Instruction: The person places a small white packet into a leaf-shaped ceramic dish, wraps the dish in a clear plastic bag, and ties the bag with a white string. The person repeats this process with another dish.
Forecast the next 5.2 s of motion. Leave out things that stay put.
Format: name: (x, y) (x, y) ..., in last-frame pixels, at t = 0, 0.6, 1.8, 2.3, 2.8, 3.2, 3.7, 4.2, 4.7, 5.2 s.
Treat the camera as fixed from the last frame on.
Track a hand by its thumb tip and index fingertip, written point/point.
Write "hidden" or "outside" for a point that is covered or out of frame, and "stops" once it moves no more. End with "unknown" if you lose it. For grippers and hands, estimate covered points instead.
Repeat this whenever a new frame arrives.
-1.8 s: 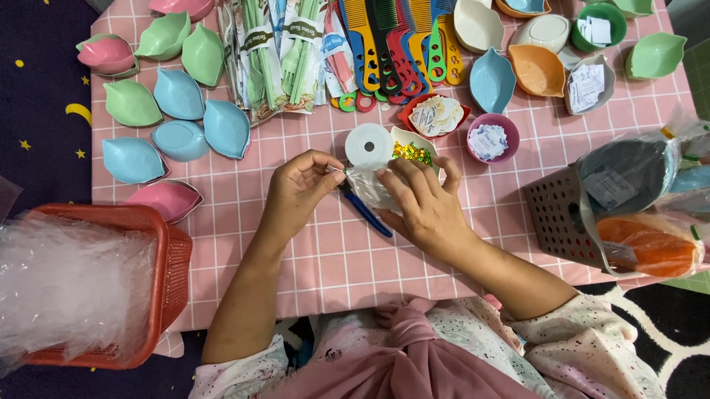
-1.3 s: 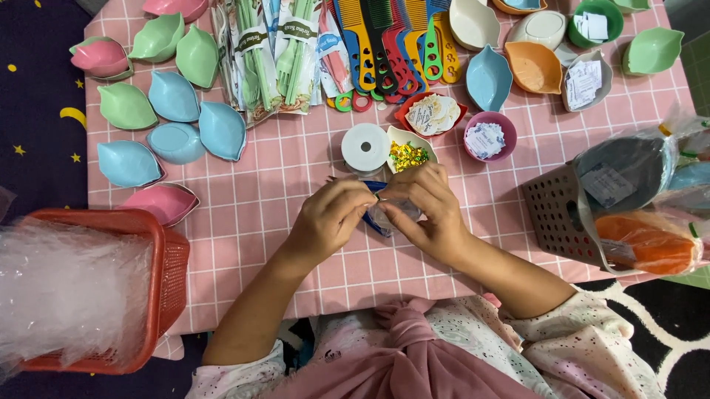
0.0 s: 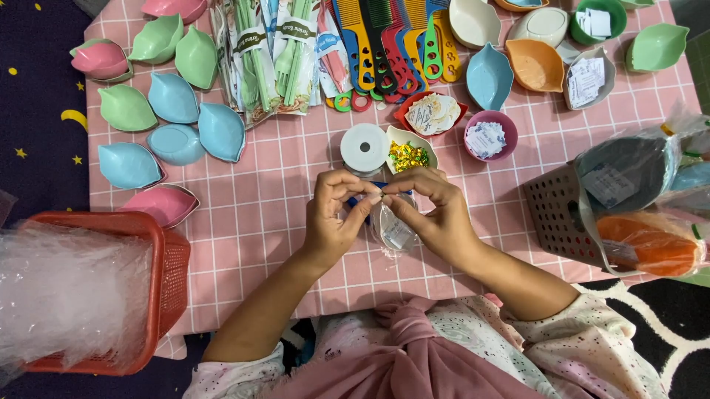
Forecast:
white leaf-shaped dish in clear plastic bag: (394, 224) (378, 224) (374, 207) (373, 206) (375, 201) (373, 201) (373, 196) (385, 214) (385, 232) (381, 236)
left hand: (376, 195)/(357, 182) (376, 188)/(376, 177) (345, 179)/(356, 175) (349, 180)/(359, 175) (351, 186)/(354, 171) (356, 192)/(364, 176) (351, 186)/(355, 176) (366, 187)/(356, 170) (387, 198)/(381, 173) (391, 201)/(399, 189)
right hand: (382, 198)/(383, 194) (379, 191)/(381, 187) (372, 223)/(350, 190) (379, 221)/(352, 189) (378, 217)/(368, 175) (379, 220)/(370, 178) (379, 213)/(373, 176) (375, 205)/(376, 182) (387, 187)/(385, 181) (389, 196)/(390, 196)

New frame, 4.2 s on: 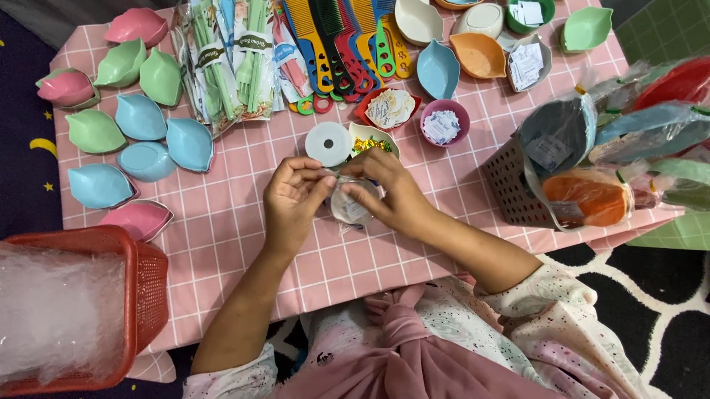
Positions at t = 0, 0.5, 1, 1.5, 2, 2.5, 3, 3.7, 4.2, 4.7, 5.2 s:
white leaf-shaped dish in clear plastic bag: (353, 203) (354, 220) (349, 224) (352, 219) (352, 212) (353, 219) (359, 218) (354, 217) (355, 213) (352, 200) (344, 196)
left hand: (332, 179)/(321, 164) (352, 187)/(345, 165) (357, 190)/(363, 177) (354, 190)/(358, 183) (348, 188)/(358, 182) (355, 190)/(358, 188) (360, 192)/(363, 190) (349, 187)/(357, 186) (343, 183)/(356, 187) (335, 176)/(340, 172) (321, 179)/(322, 176)
right hand: (340, 194)/(340, 172) (350, 176)/(347, 171) (351, 182)/(352, 182) (353, 176)/(353, 180) (352, 177)/(356, 178) (351, 182)/(358, 182) (353, 187)/(363, 189) (348, 193)/(359, 184) (353, 182)/(357, 183) (331, 224)/(347, 182) (332, 213)/(324, 193)

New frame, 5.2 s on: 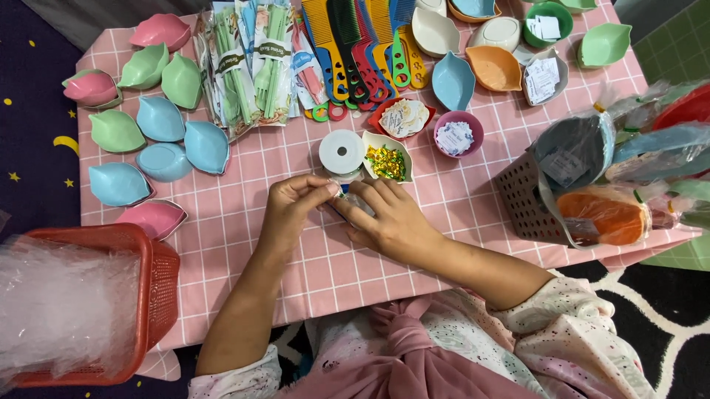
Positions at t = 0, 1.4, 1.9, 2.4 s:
white leaf-shaped dish in clear plastic bag: (356, 204) hidden hidden outside
left hand: (333, 187)/(335, 183) (223, 157)/(218, 132) (213, 164)/(203, 135) (210, 162)/(200, 134)

